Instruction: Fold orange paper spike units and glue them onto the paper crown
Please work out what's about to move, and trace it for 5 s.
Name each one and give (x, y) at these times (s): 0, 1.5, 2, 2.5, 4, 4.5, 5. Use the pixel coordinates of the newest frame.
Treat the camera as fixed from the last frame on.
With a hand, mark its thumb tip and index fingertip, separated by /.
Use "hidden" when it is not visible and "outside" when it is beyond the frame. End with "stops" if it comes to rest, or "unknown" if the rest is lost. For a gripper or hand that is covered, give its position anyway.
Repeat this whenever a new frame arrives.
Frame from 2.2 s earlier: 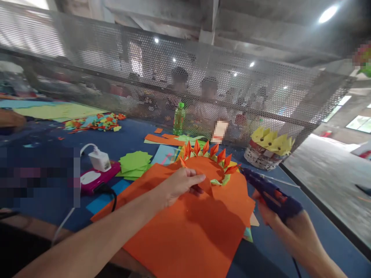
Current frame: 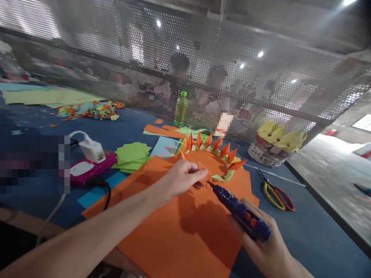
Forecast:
folded orange paper spike: (205, 175) (202, 163) (199, 158) (202, 161) (202, 166) stops
blue hot glue gun: (242, 213) hidden hidden (331, 250) stops
left hand: (208, 172)/(204, 183) (203, 158)/(200, 167) (199, 149)/(194, 159) (204, 156)/(201, 166) (207, 157)/(204, 173) (206, 157)/(203, 173) (205, 157)/(203, 171)

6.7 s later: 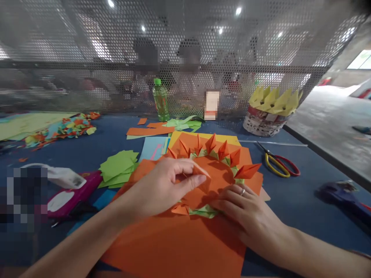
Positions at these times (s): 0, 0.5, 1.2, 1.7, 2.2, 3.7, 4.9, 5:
folded orange paper spike: (201, 173) (208, 191) (210, 213) (211, 214) (212, 219) (211, 224) (215, 226) (215, 226)
left hand: (208, 177)/(209, 186) (209, 193)/(217, 199) (211, 211)/(220, 217) (212, 215)/(224, 223) (215, 220)/(228, 230) (212, 228)/(225, 245) (202, 227)/(217, 226) (200, 227)/(217, 225)
right hand: (224, 210)/(210, 206) (218, 220)/(216, 224) (223, 221)/(219, 231) (223, 219)/(218, 230) (222, 224)/(221, 233) (220, 222)/(224, 235) (218, 224)/(223, 232) (218, 225)/(223, 233)

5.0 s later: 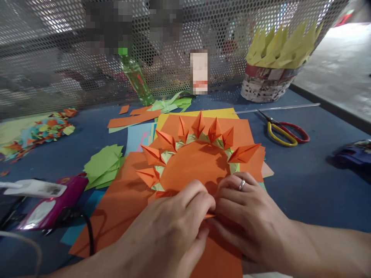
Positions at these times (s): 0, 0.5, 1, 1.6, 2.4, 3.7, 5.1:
folded orange paper spike: (209, 217) hidden hidden hidden (207, 219) (188, 193) (170, 171)
orange and green paper crown: (198, 168) (198, 169) (199, 169) (197, 169) (197, 170) (195, 165) (197, 154)
left hand: (191, 221)/(211, 216) (193, 222)/(215, 209) (189, 223)/(219, 203) (193, 220)/(210, 216) (186, 224)/(212, 209) (163, 191)/(156, 203) (142, 199)/(143, 167)
right hand: (212, 217)/(218, 223) (208, 219)/(214, 223) (205, 222)/(215, 228) (206, 221)/(209, 226) (205, 223)/(216, 232) (196, 197)/(204, 202) (238, 134)/(229, 125)

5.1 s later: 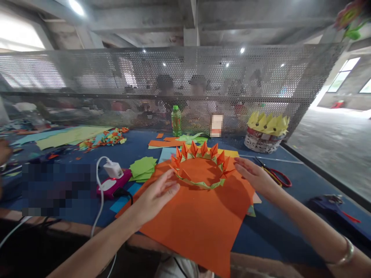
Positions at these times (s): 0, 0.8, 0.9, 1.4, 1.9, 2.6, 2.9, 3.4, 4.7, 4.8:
small orange paper square: hidden hidden hidden (170, 169) (166, 170) (159, 158) (214, 176) (216, 189) (220, 178) (220, 178)
left hand: (179, 184)/(176, 172) (192, 186)/(191, 172) (186, 183)/(187, 177) (169, 175)/(164, 176) (168, 180)/(167, 173) (162, 160)/(160, 161) (210, 173)/(204, 175) (213, 183)/(207, 188) (208, 201)/(203, 201) (208, 203)/(203, 202)
right hand: (236, 164)/(232, 160) (239, 176)/(235, 175) (242, 175)/(238, 173) (247, 173)/(241, 170) (246, 171)/(240, 170) (246, 173)/(241, 170) (241, 185)/(234, 186) (227, 190)/(233, 204) (237, 181)/(237, 192) (236, 182)/(236, 191)

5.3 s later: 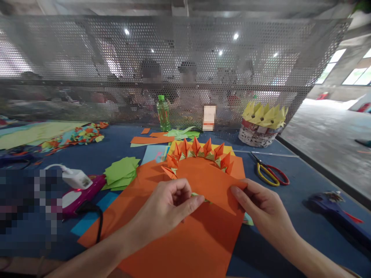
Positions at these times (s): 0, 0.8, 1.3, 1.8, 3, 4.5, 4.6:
small orange paper square: (213, 184) (213, 183) (215, 181) (213, 181) (208, 213) (215, 209) (215, 208)
left hand: (204, 197)/(186, 205) (195, 186)/(196, 192) (198, 206)/(194, 213) (199, 211)/(193, 212) (194, 187)/(192, 202) unknown
right hand: (233, 189)/(231, 198) (233, 189)/(231, 198) (237, 187)/(234, 194) (235, 188)/(234, 197) (221, 204)/(222, 210) (222, 195)/(228, 207) (222, 196)/(228, 207)

